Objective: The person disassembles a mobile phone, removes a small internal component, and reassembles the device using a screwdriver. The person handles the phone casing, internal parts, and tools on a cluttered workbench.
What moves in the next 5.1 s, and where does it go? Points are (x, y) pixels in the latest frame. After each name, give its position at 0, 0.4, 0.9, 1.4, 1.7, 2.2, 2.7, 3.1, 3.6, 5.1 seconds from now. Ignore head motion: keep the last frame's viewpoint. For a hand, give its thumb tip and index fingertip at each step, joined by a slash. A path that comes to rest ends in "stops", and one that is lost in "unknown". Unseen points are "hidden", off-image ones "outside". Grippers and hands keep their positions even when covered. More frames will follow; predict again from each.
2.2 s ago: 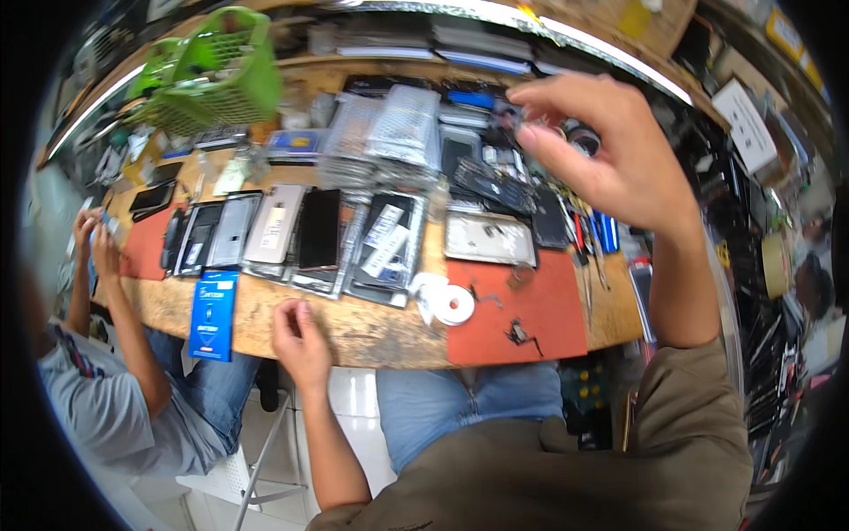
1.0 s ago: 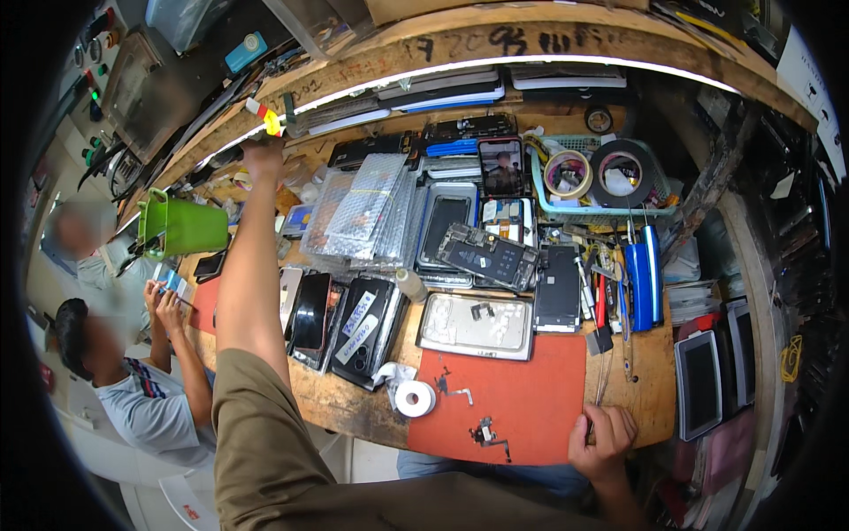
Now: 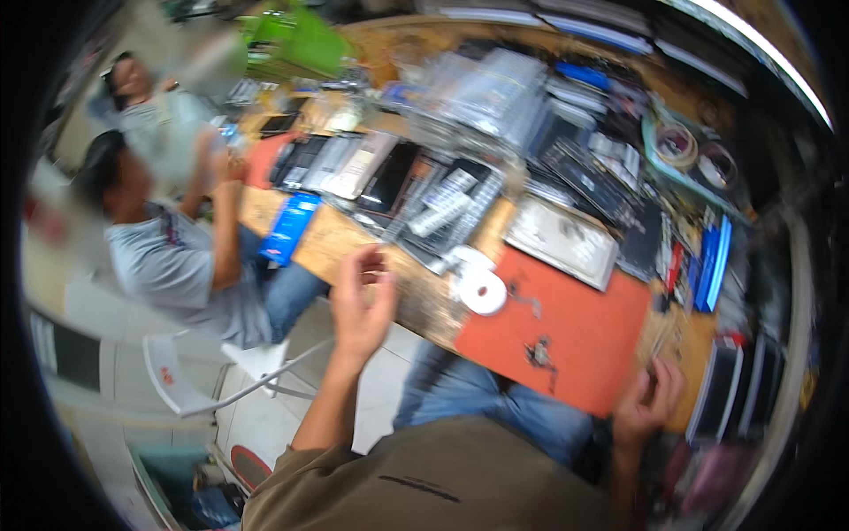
white spool: (483, 292) (490, 292) (443, 240) (453, 9) hidden hidden hidden hidden hidden hidden
flex cable with earpiece speaker: (539, 354) (539, 354) (539, 354) (539, 354) (539, 354) (539, 354) (563, 348) (561, 374) (542, 378) (559, 351)
left hand: (392, 273)/(378, 244) (491, 303)/(487, 258) (454, 251)/(437, 207) (459, 2)/(445, 6) outside (495, 35)/(482, 21) (550, 346)/(552, 331) (558, 360)/(558, 346) (538, 355)/(535, 356) (530, 330)/(520, 341)
right hand: (644, 376)/(654, 359) (639, 373)/(649, 358) (638, 369)/(646, 357) (637, 370)/(643, 360) (633, 373)/(640, 368) (637, 375)/(643, 367) (614, 377)/(620, 366) (555, 381)/(562, 374) (556, 380)/(560, 371) (668, 274)/(669, 266)

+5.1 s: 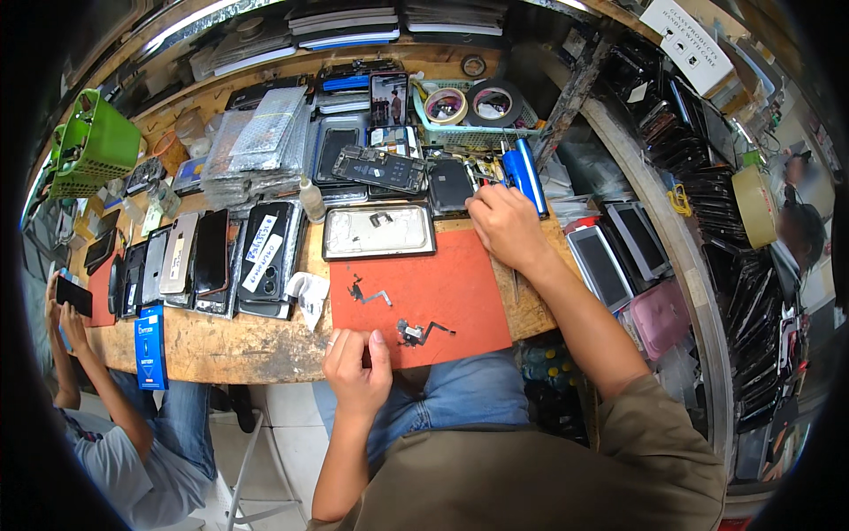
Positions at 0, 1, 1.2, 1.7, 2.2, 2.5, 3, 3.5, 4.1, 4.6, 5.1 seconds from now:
yellow cotton swab: hidden hidden hidden (441, 287) (448, 312) (502, 280) (513, 269) (518, 278) (515, 279) (518, 276) (517, 270)
small clear plastic bottle: (312, 200) (312, 200) (312, 200) (312, 200) (312, 200) (297, 191) (393, 234) (463, 270) (459, 271) (400, 241) (296, 200)
left hand: (373, 332)/(371, 347) (375, 333)/(373, 345) (376, 331)/(373, 343) (382, 317)/(381, 322) (363, 264)/(352, 259) (310, 196)/(285, 188) (378, 244)/(378, 188) (444, 284)/(473, 266) (439, 288)/(470, 269) (398, 251)/(401, 202) (304, 204)/(288, 181)
right hand: (476, 214)/(472, 207) (469, 194)/(477, 195) (462, 192)/(471, 190) (455, 267)/(461, 263) (455, 312)/(460, 311) (505, 281)/(511, 282) (511, 278)/(514, 274) (509, 284)/(512, 278) (507, 288)/(514, 290) (514, 285)/(517, 278) (518, 278)/(521, 276)

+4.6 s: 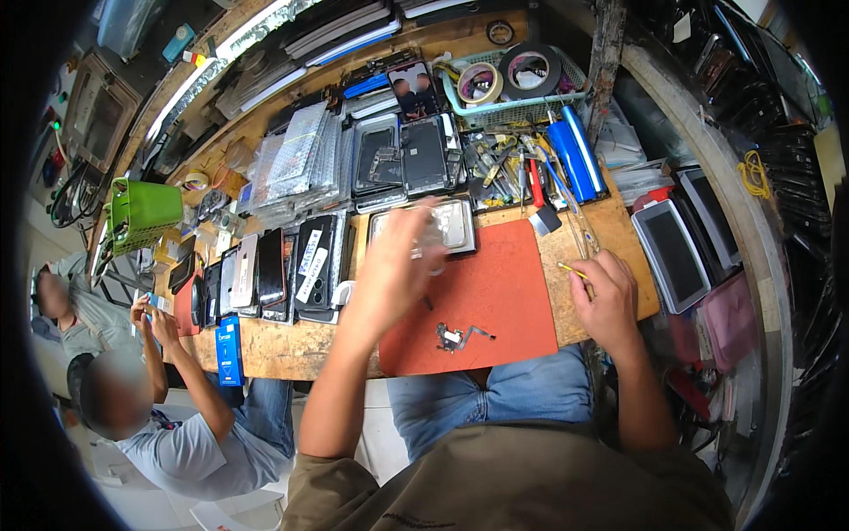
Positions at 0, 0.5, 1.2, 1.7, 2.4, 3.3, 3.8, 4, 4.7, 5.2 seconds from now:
flex cable with earpiece speaker: (452, 337) (452, 337) (456, 334) (461, 335) (463, 333) (459, 345) (456, 364) (456, 370) (455, 363) (452, 360)
yellow cotton swab: (572, 269) (571, 262) (464, 328) (466, 317) (482, 287) (545, 227) stops
small clear plastic bottle: (430, 246) (340, 210) (350, 213) stops
left hand: (438, 251)/(433, 202) (353, 210)/(334, 191) (456, 361)/(452, 341) (461, 361)/(460, 338) (462, 360)/(460, 339) (454, 344)/(453, 344) (425, 346)/(435, 343) (448, 359)/(447, 362) (431, 354)/(440, 356) (431, 357)/(439, 357)
right hand: (573, 276)/(576, 269) (577, 269)/(581, 266) (480, 334)/(476, 324) (473, 323)/(473, 314) (490, 294)/(493, 287) (459, 356)/(460, 347) (457, 366)/(464, 365) (453, 371)/(459, 368) (463, 381)/(451, 343) (460, 368)/(459, 357)

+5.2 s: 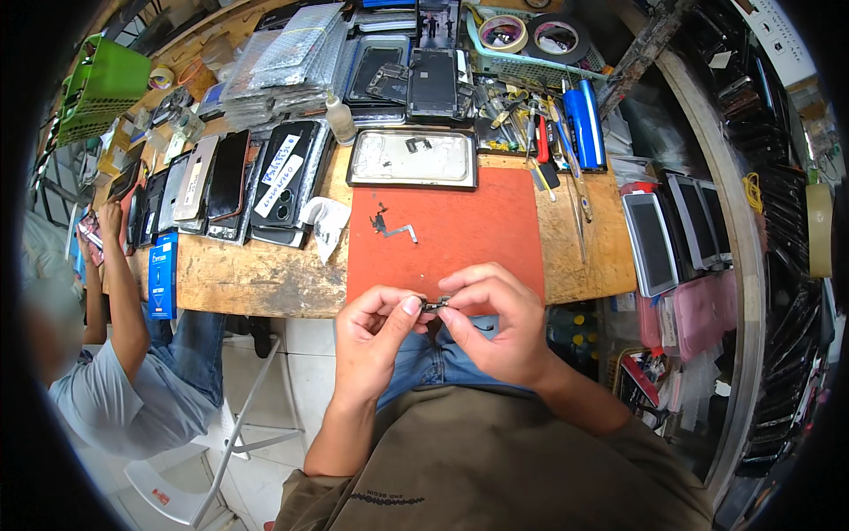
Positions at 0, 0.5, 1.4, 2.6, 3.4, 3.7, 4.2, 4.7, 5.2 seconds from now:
flex cable with earpiece speaker: (434, 305) (433, 301) (431, 301) (425, 305) (426, 305) (341, 294) (336, 231) (374, 258) (367, 256)
thin sensor flex cable: (389, 228) (389, 228) (389, 228) (389, 228) (389, 228) (383, 222) (419, 191) (453, 164) (453, 160)
left hand: (411, 299)/(418, 300) (413, 308)/(420, 295) (416, 311)/(414, 289) (416, 310)/(407, 288) (420, 312)/(403, 271) (338, 296)/(319, 263) (332, 241)/(310, 205) (369, 258)/(355, 212) (362, 255)/(348, 216)
right hand: (442, 314)/(448, 301) (440, 311)/(456, 304) (441, 307)/(448, 294) (430, 312)/(440, 300) (427, 315)/(431, 301) (384, 228)/(392, 205) (390, 233)/(397, 225) (453, 164)/(467, 161) (410, 117)/(452, 96)

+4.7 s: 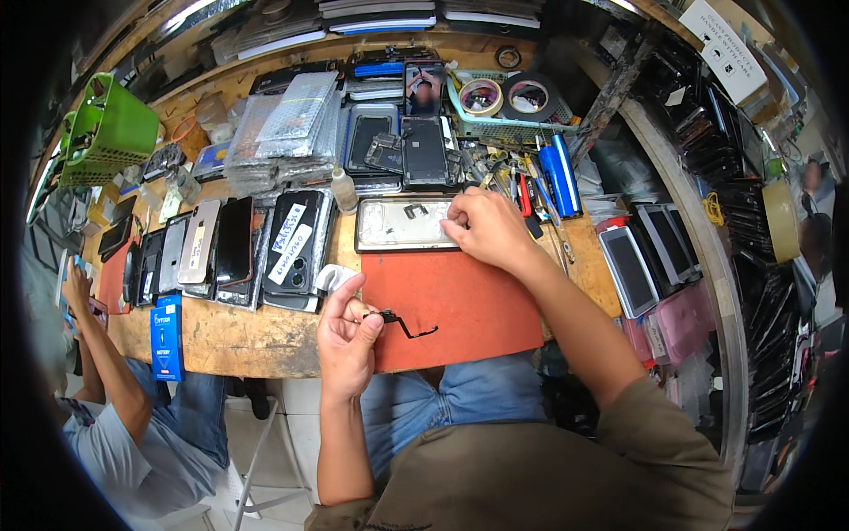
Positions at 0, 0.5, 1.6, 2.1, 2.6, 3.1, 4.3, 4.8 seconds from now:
flex cable with earpiece speaker: (383, 317) (376, 316) (444, 359) (427, 368) (425, 346) (433, 321) (426, 341) (428, 337)
phone display panel: (424, 150) (419, 146) (461, 302) stops
left hand: (381, 318)/(360, 276) (373, 315)/(354, 280) (442, 365)/(425, 328) (421, 374)/(403, 338) (438, 360)/(392, 310) (409, 353)/(342, 303) (421, 349)/(410, 332) (422, 348)/(410, 335)
right hand: (445, 225)/(457, 221) (402, 184)/(438, 160) (442, 377)/(442, 358) (431, 379)/(436, 373) (437, 349)/(441, 354) (439, 329)/(448, 331) (435, 344)/(431, 336) (433, 341)/(429, 336)

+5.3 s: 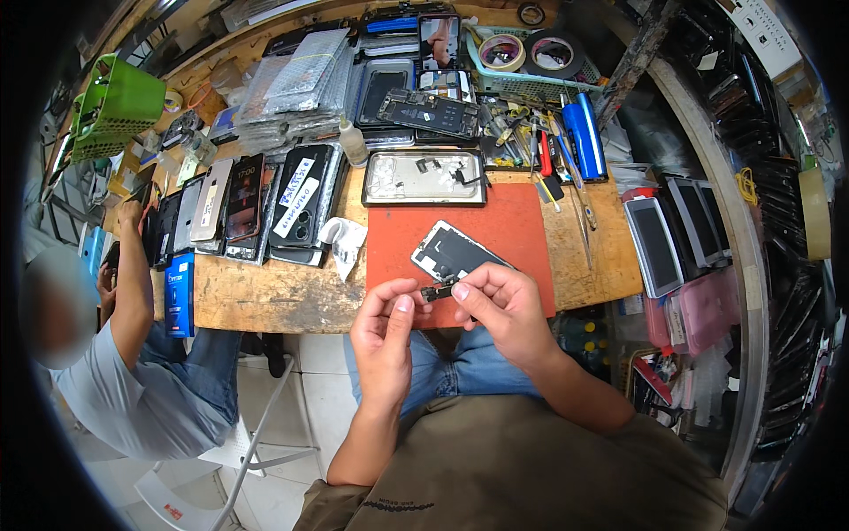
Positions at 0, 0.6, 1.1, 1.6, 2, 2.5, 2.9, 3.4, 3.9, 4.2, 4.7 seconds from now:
flex cable with earpiece speaker: (439, 289) (432, 296) (440, 299) (433, 302) (427, 303) (458, 231) (450, 234) (441, 237) (438, 260) (443, 258) (498, 224)
left hand: (412, 299)/(409, 279) (424, 305)/(414, 285) (431, 310)/(426, 294) (420, 310)/(421, 288) (422, 310)/(400, 277) (393, 263)/(386, 251) (405, 266)/(401, 258) (422, 270)/(415, 263) (435, 282)/(421, 268) (427, 276)/(418, 268) (417, 250)/(415, 239)
right hand: (453, 290)/(451, 297) (441, 299)/(440, 302) (450, 302)/(453, 303) (444, 302)/(452, 309) (440, 304)/(446, 305) (461, 241)/(473, 243) (465, 251)/(460, 232) (468, 254)/(454, 243) (466, 257)/(456, 248) (468, 259)/(467, 251) (520, 222)/(513, 215)

